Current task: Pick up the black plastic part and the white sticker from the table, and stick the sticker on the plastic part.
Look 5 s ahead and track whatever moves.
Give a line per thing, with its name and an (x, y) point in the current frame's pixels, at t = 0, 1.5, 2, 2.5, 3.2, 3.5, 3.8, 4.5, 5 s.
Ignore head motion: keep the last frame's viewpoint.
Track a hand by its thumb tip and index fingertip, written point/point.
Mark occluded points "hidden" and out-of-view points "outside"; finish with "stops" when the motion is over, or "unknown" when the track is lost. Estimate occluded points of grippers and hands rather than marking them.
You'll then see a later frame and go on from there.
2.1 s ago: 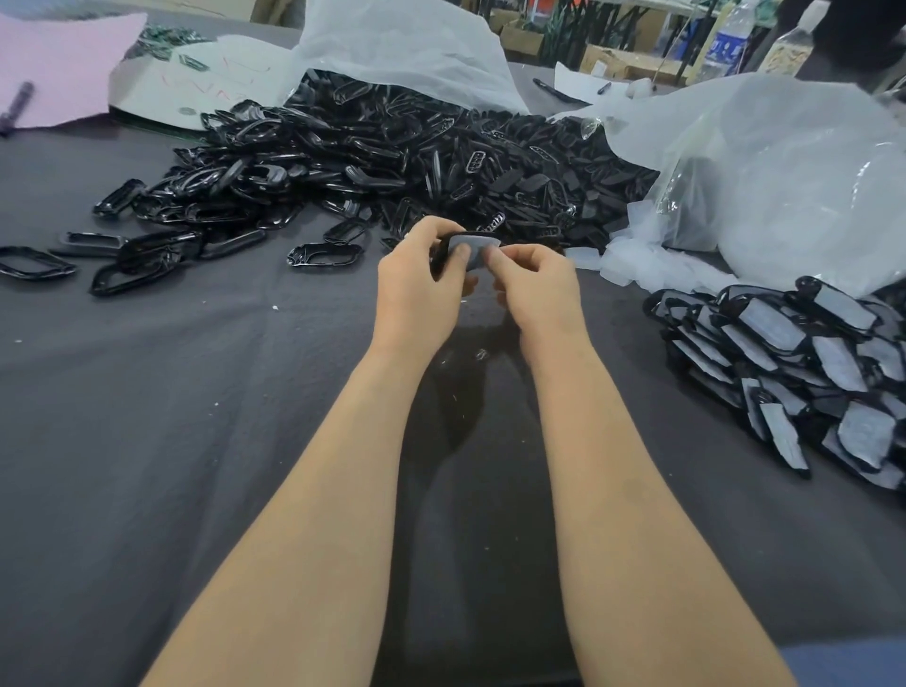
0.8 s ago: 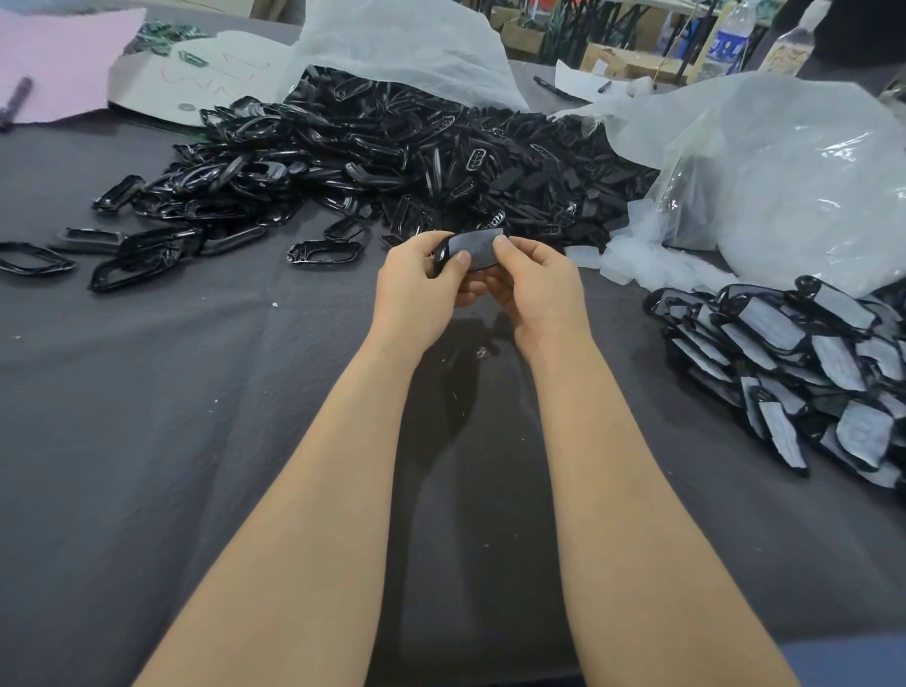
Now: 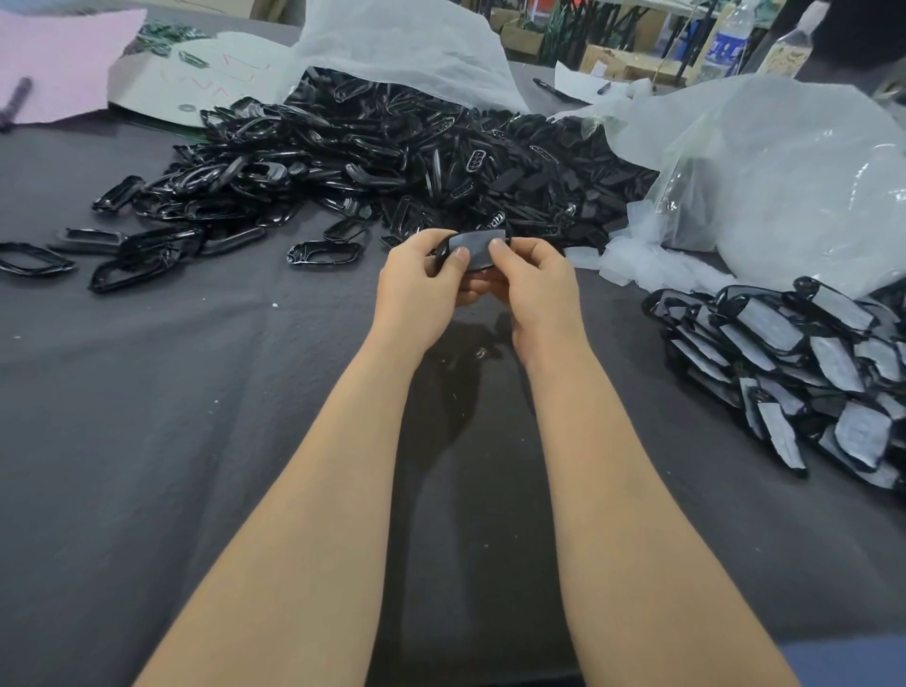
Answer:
black plastic part: (471, 251) (474, 251) (473, 250) (469, 244) (454, 234) (438, 233) (450, 232) (462, 243) (464, 248)
translucent white sticker: (477, 249) (479, 250) (479, 249) (470, 244) (462, 230) (447, 226) (458, 228) (470, 242) (472, 247)
left hand: (459, 252)/(469, 242) (467, 264)/(472, 242) (466, 263)/(473, 243) (455, 249)/(464, 239) (448, 235)/(455, 221) (442, 228)/(454, 218) (444, 227)/(455, 216) (453, 239)/(462, 223) (457, 247)/(468, 231)
right hand: (489, 248)/(489, 250) (493, 252)/(484, 254) (486, 250)/(488, 252) (498, 237)/(513, 224) (488, 226)/(489, 228) (467, 235)/(465, 230) (482, 229)/(478, 227) (492, 231)/(491, 242) (490, 237)/(504, 242)

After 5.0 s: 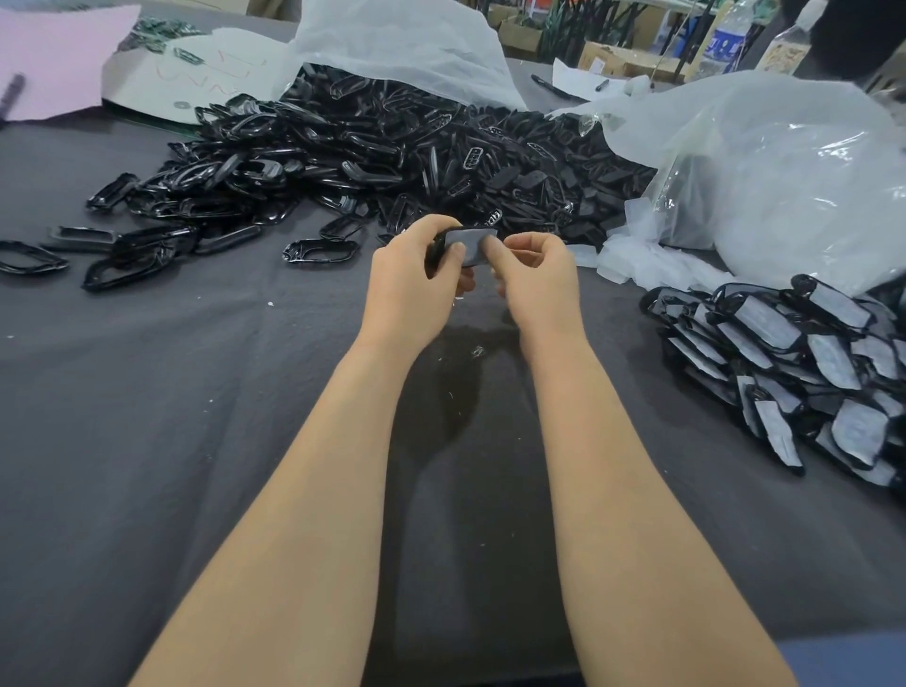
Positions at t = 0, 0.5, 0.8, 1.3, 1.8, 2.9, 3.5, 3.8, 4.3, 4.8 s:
black plastic part: (462, 246) (463, 251) (465, 253) (464, 257) (461, 258) (460, 262) (462, 257) (458, 259) (458, 259) (573, 239)
translucent white sticker: (469, 245) (465, 249) (469, 251) (467, 257) (464, 258) (463, 262) (463, 257) (460, 259) (461, 259) (574, 240)
left hand: (454, 245)/(465, 229) (453, 249)/(461, 237) (456, 251)/(464, 243) (450, 249)/(462, 250) (455, 253)/(461, 249) (446, 252)/(452, 241) (436, 258)/(451, 236) (433, 256)/(448, 243) (435, 250)/(445, 248) (549, 253)/(564, 232)
right hand: (487, 235)/(501, 240) (491, 244)/(474, 246) (492, 244)/(481, 247) (476, 251)/(481, 241) (486, 247)/(477, 239) (475, 257)/(478, 247) (475, 262)/(479, 245) (479, 259)/(477, 244) (469, 263)/(473, 247) (598, 234)/(605, 218)

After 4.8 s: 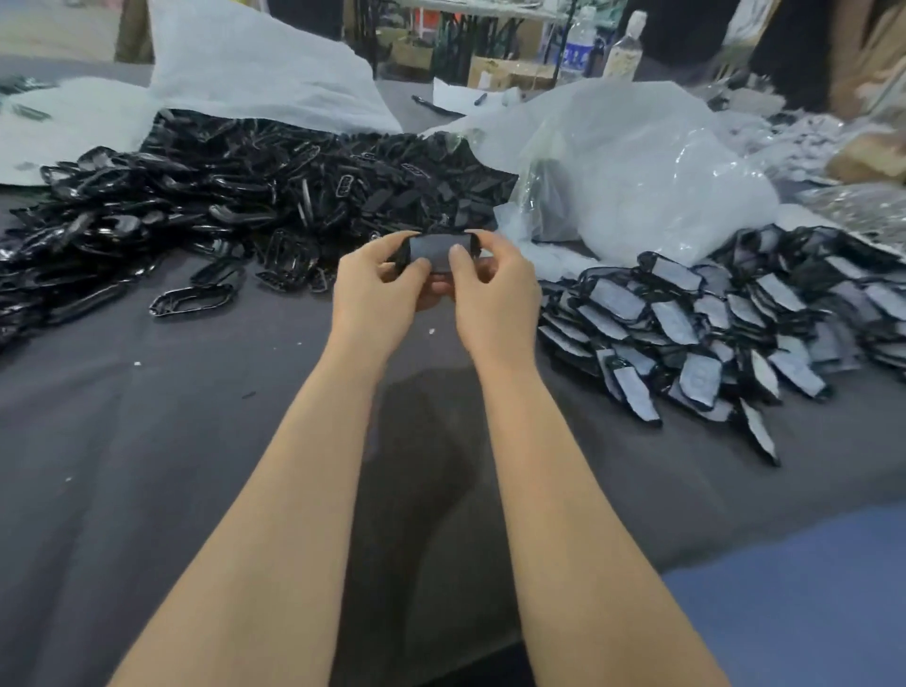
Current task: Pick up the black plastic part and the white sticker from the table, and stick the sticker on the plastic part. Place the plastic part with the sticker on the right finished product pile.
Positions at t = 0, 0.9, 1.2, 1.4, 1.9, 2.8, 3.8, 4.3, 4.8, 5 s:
black plastic part: (437, 252) (620, 286) (622, 296) stops
translucent white sticker: (439, 252) (620, 287) (623, 296) stops
black plastic part: (193, 300) (193, 300) (193, 300) (193, 300) (168, 278) (256, 264) (311, 268) (326, 268) (328, 276) (318, 273)
left hand: (419, 268)/(430, 246) (601, 280)/(589, 253) (461, 224)/(463, 209) (260, 235)/(267, 210) (126, 234)/(159, 282) (237, 271)/(237, 256) (309, 264)/(297, 251) (310, 269)/(304, 251) (312, 276)/(311, 257) (302, 278)/(299, 259)
right hand: (456, 245)/(464, 229) (645, 295)/(665, 272) (506, 252)/(511, 233) (323, 255)/(323, 248) (185, 278)/(168, 270) (323, 281)/(331, 280) (348, 261)/(342, 260) (359, 267)/(357, 261) (359, 261)/(359, 261) (441, 279)/(434, 278)

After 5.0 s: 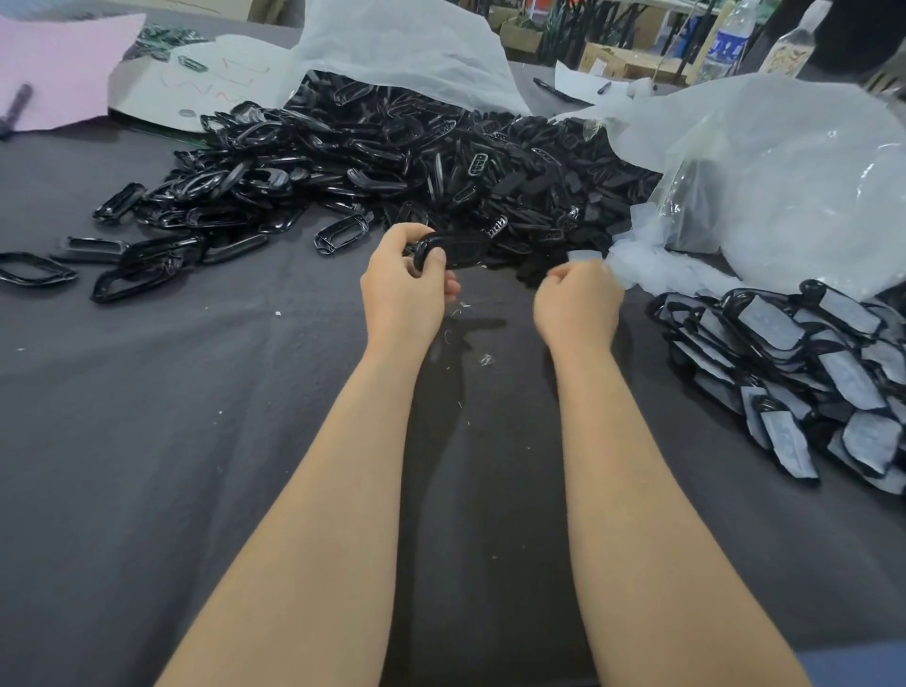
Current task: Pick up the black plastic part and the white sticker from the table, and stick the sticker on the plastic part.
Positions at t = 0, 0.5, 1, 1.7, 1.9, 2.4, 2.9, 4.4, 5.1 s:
black plastic part: (450, 251) (449, 246) (449, 245) (440, 230) (438, 229) (437, 230) (448, 225) (466, 240) (461, 242)
translucent white sticker: (585, 258) (584, 257) (584, 258) (515, 243) (512, 235) (526, 229) (527, 217) (471, 239) (464, 241)
left hand: (431, 253)/(433, 233) (433, 248)/(432, 230) (432, 247)/(431, 229) (416, 238)/(418, 213) (415, 238)/(415, 212) (414, 238)/(415, 213) (418, 242)/(424, 209) (450, 242)/(448, 225) (457, 246)/(442, 226)
right hand: (564, 274)/(552, 272) (555, 285)/(580, 265) (559, 275)/(581, 257) (512, 235)/(517, 229) (499, 246)/(512, 226) (534, 227)/(527, 230) (537, 236)/(545, 229) (488, 238)/(487, 235) (480, 245)/(482, 241)

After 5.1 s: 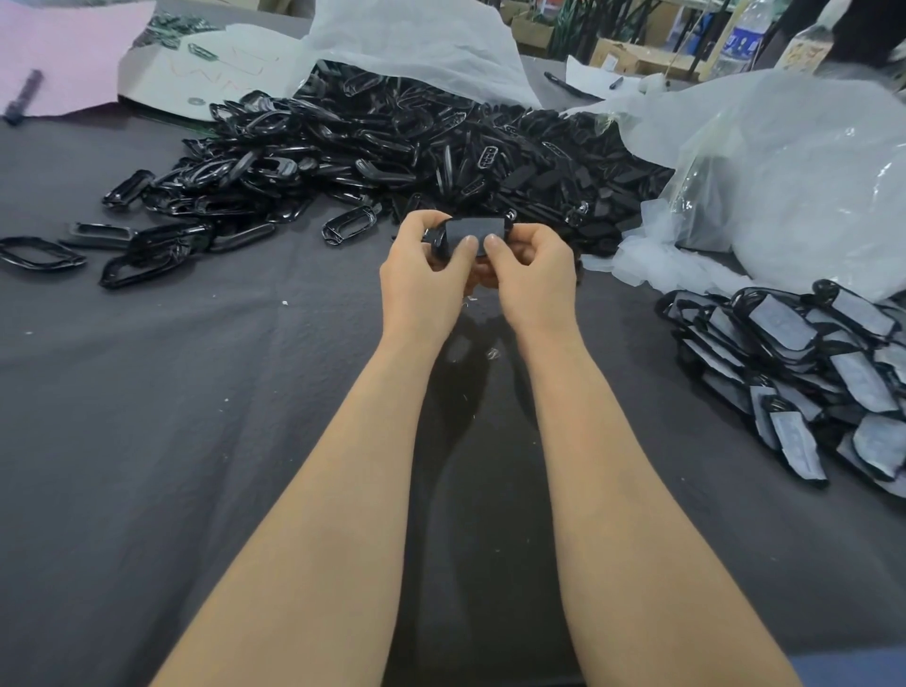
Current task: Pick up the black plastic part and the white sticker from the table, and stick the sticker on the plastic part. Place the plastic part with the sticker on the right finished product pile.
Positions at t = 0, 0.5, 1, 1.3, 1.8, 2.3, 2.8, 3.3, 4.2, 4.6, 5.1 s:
black plastic part: (470, 237) (471, 236) (480, 242) (478, 243) (484, 253) (483, 253) (477, 250) (474, 248) (480, 247) (692, 240) (811, 323)
translucent white sticker: (474, 235) (476, 236) (484, 242) (481, 243) (487, 253) (486, 253) (481, 250) (477, 248) (483, 247) (695, 241) (810, 326)
left hand: (466, 240)/(453, 219) (451, 246)/(452, 222) (450, 248)/(459, 223) (447, 247)/(457, 219) (467, 246)/(466, 239) (465, 247)/(465, 238) (460, 245)/(456, 229) (459, 246)/(452, 225) (458, 253)/(462, 224) (673, 228)/(673, 208) (778, 312)/(772, 282)
right hand: (490, 239)/(492, 235) (489, 251)/(492, 238) (506, 250)/(499, 246) (502, 233)/(507, 236) (487, 238)/(498, 235) (501, 245)/(488, 239) (497, 246)/(495, 242) (488, 255)/(488, 241) (501, 250)/(489, 250) (708, 247)/(716, 243) (846, 335)/(862, 335)

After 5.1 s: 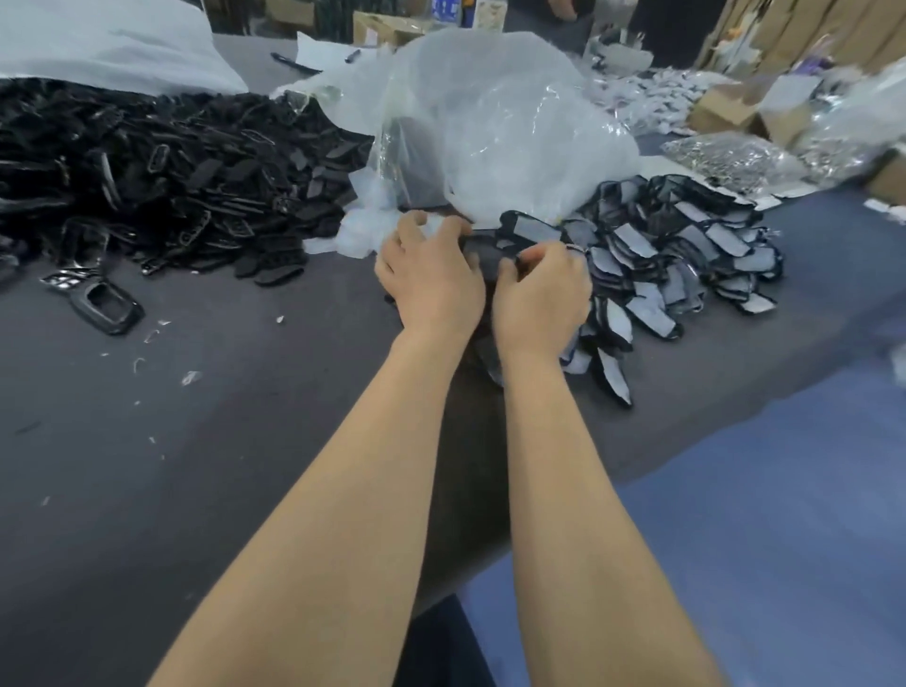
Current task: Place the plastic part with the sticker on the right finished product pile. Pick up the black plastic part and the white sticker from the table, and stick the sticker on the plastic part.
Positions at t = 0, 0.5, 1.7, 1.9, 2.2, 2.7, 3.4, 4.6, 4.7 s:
black plastic part: (493, 252) (489, 277) stops
translucent white sticker: (493, 255) (490, 280) stops
black plastic part: (106, 305) (106, 305) (89, 279) (94, 276) (90, 273) (102, 257) (121, 253) (123, 250) (130, 253)
small black plastic insert: hidden hidden (262, 268) (248, 268) (137, 251) (123, 254) (117, 255) (113, 252) (121, 255)
left hand: (466, 250)/(459, 224) (302, 192)/(294, 175) (32, 282)/(57, 280) (30, 283)/(38, 263) (27, 279)/(36, 257) (51, 262)/(59, 239) (93, 258)/(72, 235) (88, 259)/(96, 245) (94, 264)/(93, 246)
right hand: (515, 255)/(529, 251) (338, 224)/(339, 215) (265, 275)/(274, 253) (240, 267)/(244, 256) (137, 243)/(127, 237) (135, 219)/(129, 246) (137, 235)/(147, 254) (133, 241)/(144, 255) (138, 244)/(147, 259)

